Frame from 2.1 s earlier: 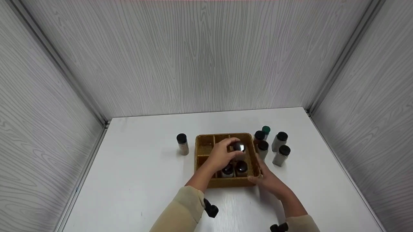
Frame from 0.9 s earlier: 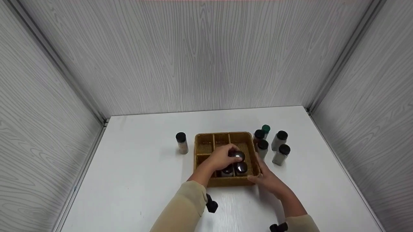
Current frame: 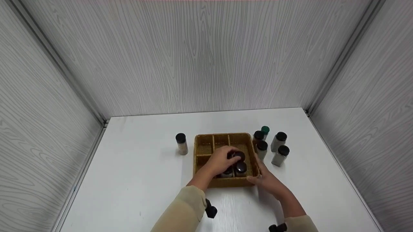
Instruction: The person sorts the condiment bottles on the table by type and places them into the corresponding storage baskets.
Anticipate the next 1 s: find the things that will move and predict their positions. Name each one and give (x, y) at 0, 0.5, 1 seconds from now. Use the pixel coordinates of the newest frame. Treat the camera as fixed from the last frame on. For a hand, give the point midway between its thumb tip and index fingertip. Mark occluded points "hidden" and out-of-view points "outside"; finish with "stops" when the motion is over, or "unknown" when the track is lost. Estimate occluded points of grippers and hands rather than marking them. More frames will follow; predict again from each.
left hand: (238, 151) (234, 148) (220, 141)

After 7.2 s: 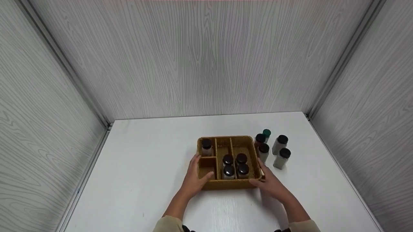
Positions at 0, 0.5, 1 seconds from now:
right hand: (252, 165) (264, 162) (281, 149)

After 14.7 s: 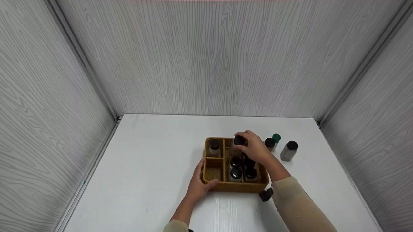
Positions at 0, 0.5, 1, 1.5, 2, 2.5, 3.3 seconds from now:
black-capped jar of pale seasoning: (238, 144) (236, 150) (236, 152) stops
right hand: (231, 137) (229, 144) (228, 146) (229, 147) (229, 147) (229, 146) (246, 139)

